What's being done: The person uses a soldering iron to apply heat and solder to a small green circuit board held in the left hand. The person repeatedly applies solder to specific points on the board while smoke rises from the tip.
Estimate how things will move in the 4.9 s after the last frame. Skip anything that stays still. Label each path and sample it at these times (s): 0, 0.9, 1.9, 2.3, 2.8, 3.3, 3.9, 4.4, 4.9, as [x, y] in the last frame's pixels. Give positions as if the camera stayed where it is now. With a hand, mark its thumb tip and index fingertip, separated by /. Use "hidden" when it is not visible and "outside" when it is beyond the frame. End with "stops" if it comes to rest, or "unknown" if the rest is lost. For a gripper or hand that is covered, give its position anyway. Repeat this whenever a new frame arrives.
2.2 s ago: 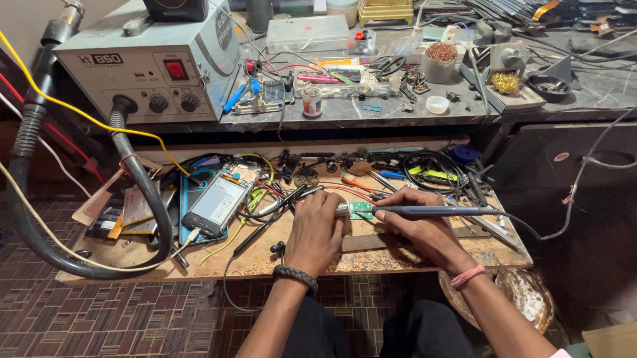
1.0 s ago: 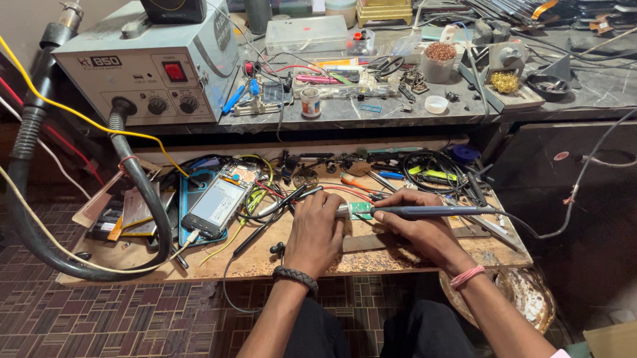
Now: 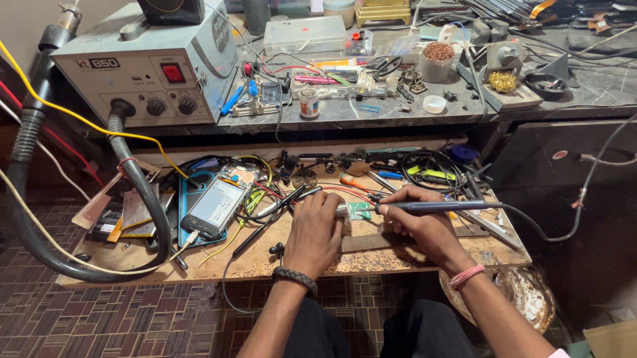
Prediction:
blue soldering iron: [428, 207] [427, 206] [444, 212] [619, 135] [579, 107] [571, 101] [519, 101] [518, 87] [542, 65]
right hand: [382, 208]/[382, 207] [384, 208]/[384, 207] [402, 196]/[392, 187] [590, 99]/[597, 105] [565, 93]/[556, 93] [556, 90]/[559, 98] [512, 96]/[517, 88] [512, 92]/[517, 81] [526, 64]/[529, 66]

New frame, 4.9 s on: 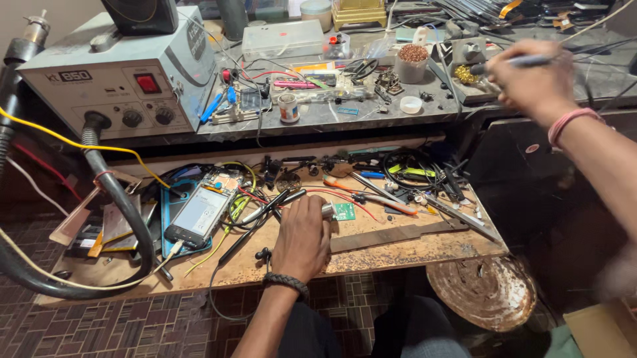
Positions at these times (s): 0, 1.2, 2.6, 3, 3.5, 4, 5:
blue soldering iron: [510, 64] [505, 149] [420, 198] [432, 218] [440, 245] [440, 262] [404, 281]
right hand: [495, 63]/[498, 65] [495, 130]/[486, 115] [389, 183]/[385, 202] [397, 208]/[387, 203] [389, 241]/[394, 241] [390, 236]/[394, 240] [371, 259]/[374, 257]

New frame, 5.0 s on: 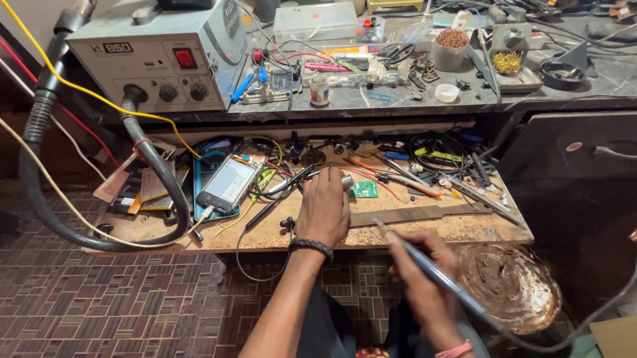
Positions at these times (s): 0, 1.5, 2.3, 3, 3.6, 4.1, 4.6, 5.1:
blue soldering iron: [426, 265] [412, 270] [408, 272] [420, 258] [447, 255] [425, 250] [409, 259] [424, 258]
right hand: [393, 240]/[396, 239] [393, 246]/[396, 225] [388, 247]/[390, 227] [395, 237]/[398, 223] [410, 224]/[410, 214] [402, 230]/[405, 217] [391, 244]/[396, 222] [397, 236]/[403, 217]

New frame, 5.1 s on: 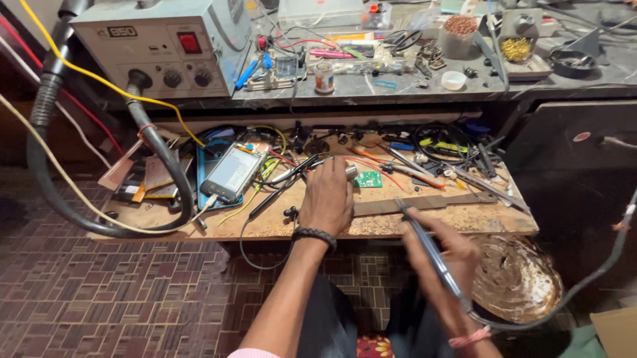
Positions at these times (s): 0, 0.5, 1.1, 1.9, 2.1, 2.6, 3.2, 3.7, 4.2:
blue soldering iron: [428, 247] [422, 245] [411, 262] [471, 239] [456, 196] [453, 176] [411, 184] [412, 183] [450, 188]
right hand: [402, 225]/[408, 206] [396, 230]/[403, 212] [389, 246]/[394, 233] [445, 208]/[432, 198] [426, 180]/[422, 168] [411, 165]/[409, 170] [384, 173]/[383, 158] [386, 172]/[380, 160] [410, 168]/[401, 158]

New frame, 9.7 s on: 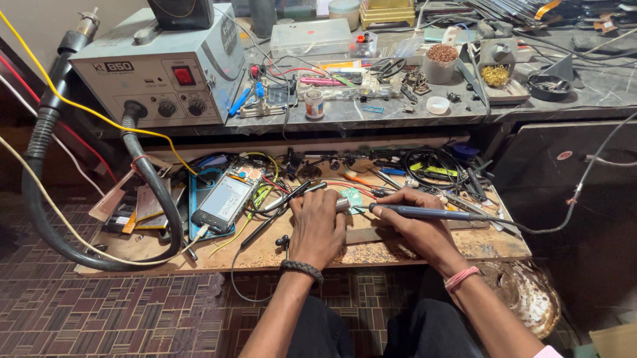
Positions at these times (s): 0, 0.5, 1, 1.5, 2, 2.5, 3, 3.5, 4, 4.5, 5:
blue soldering iron: [421, 213] [425, 210] [433, 208] [426, 208] [426, 213] stops

